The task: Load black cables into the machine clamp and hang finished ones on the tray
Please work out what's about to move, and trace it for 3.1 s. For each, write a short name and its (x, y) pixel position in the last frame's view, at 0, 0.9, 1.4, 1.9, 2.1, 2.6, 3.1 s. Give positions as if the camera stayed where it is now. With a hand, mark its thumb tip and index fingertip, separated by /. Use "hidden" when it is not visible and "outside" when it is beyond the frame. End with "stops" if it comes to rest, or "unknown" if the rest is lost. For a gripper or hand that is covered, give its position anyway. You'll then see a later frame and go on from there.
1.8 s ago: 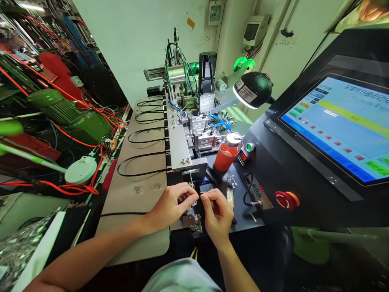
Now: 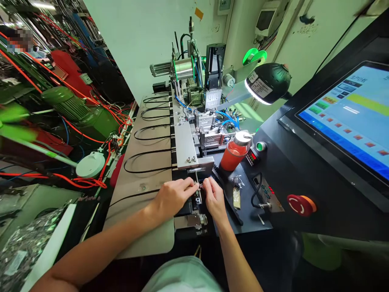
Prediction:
black cable: (125, 198) (145, 178) (133, 177) (116, 174) (124, 194) (119, 190) (120, 194)
left hand: (188, 189)/(197, 187) (134, 177)/(133, 185) unknown
right hand: (206, 180)/(205, 190) (232, 200)/(223, 199) (224, 198)/(219, 195) (225, 198)/(218, 195) (219, 198)/(213, 194) (208, 198)/(208, 208) (212, 193)/(209, 202)

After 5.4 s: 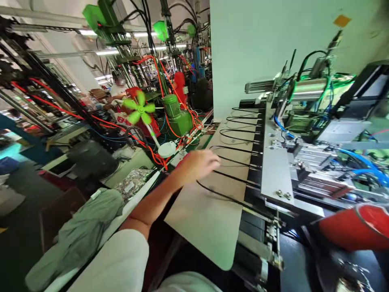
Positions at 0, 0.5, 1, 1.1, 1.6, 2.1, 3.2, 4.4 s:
black cable: hidden (164, 175) (172, 159) (190, 171) (210, 194) (204, 204) (199, 194) (202, 188)
left hand: (214, 165)/(216, 166) (164, 175)/(162, 176) (177, 144)/(180, 147) (210, 151)/(209, 156) (290, 245)/(283, 249) (305, 245)/(292, 251) (275, 219)/(268, 228) (269, 219)/(280, 228)

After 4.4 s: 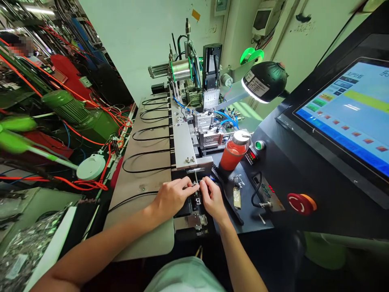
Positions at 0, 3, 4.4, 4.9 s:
black cable: (122, 203) (119, 196) (120, 197) (120, 193)
left hand: (188, 188)/(197, 188) (198, 187)/(199, 193) (194, 185)/(193, 195) (191, 184)/(191, 194)

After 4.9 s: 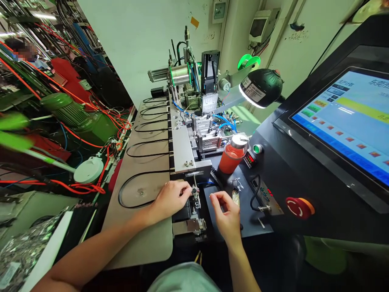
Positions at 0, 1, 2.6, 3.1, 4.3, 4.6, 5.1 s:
black cable: (119, 197) (113, 188) (122, 171) stops
black cable: hidden hidden (65, 197) (121, 211) (117, 216) (118, 214) (119, 211)
left hand: (190, 188)/(190, 198) (188, 194)/(194, 193) (70, 170)/(76, 173) (200, 200)/(198, 207) (190, 189)/(191, 196) (191, 189)/(192, 195) (190, 190)/(193, 190)
right hand: (212, 195)/(211, 203) (203, 184)/(203, 195) (224, 211)/(224, 217) (207, 204)/(204, 205) (213, 193)/(211, 202) (211, 190)/(209, 201) (200, 184)/(203, 196)

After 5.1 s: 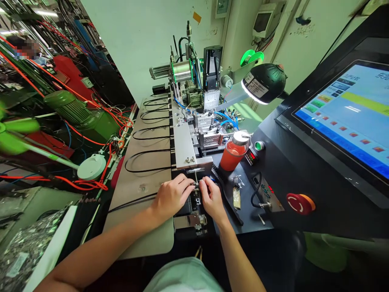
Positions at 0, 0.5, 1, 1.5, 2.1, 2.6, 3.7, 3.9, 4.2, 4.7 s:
black cable: (122, 205) (121, 206) (121, 206) (106, 188) (66, 181) (122, 194) (121, 195) (121, 195) (122, 193) (116, 189)
left hand: (191, 186)/(194, 186) (188, 188)/(193, 186) (186, 189)/(187, 192) (76, 195)/(75, 205) outside (203, 194)/(205, 197) (193, 184)/(192, 193) (192, 184)/(193, 193) (193, 184)/(191, 193) (190, 187)/(196, 185)
right hand: (201, 181)/(204, 192) (207, 182)/(203, 188) (224, 191)/(217, 190) (230, 201)/(224, 199) (222, 201)/(217, 202) (210, 199)/(206, 198) (215, 190)/(211, 195) (214, 191)/(210, 197) (209, 185)/(207, 196) (201, 180)/(204, 192)

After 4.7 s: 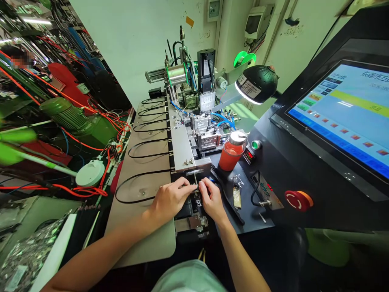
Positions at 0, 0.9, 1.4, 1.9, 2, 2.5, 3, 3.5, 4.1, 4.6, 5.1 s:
black cable: (115, 195) (121, 200) (124, 174) stops
black cable: hidden hidden (81, 212) (83, 200) (96, 211) (122, 217) (117, 237) (119, 220) (120, 219) (119, 218) (121, 215)
left hand: (190, 189)/(195, 186) (187, 194)/(185, 197) (88, 196)/(84, 196) (84, 158)/(99, 161) (125, 158)/(135, 163) (199, 198)/(201, 202) (202, 197)/(202, 203) (190, 186)/(191, 193) (192, 187)/(192, 193) (189, 192)/(198, 190) (186, 190)/(186, 192)
right hand: (201, 182)/(204, 193) (226, 201)/(220, 199) unknown

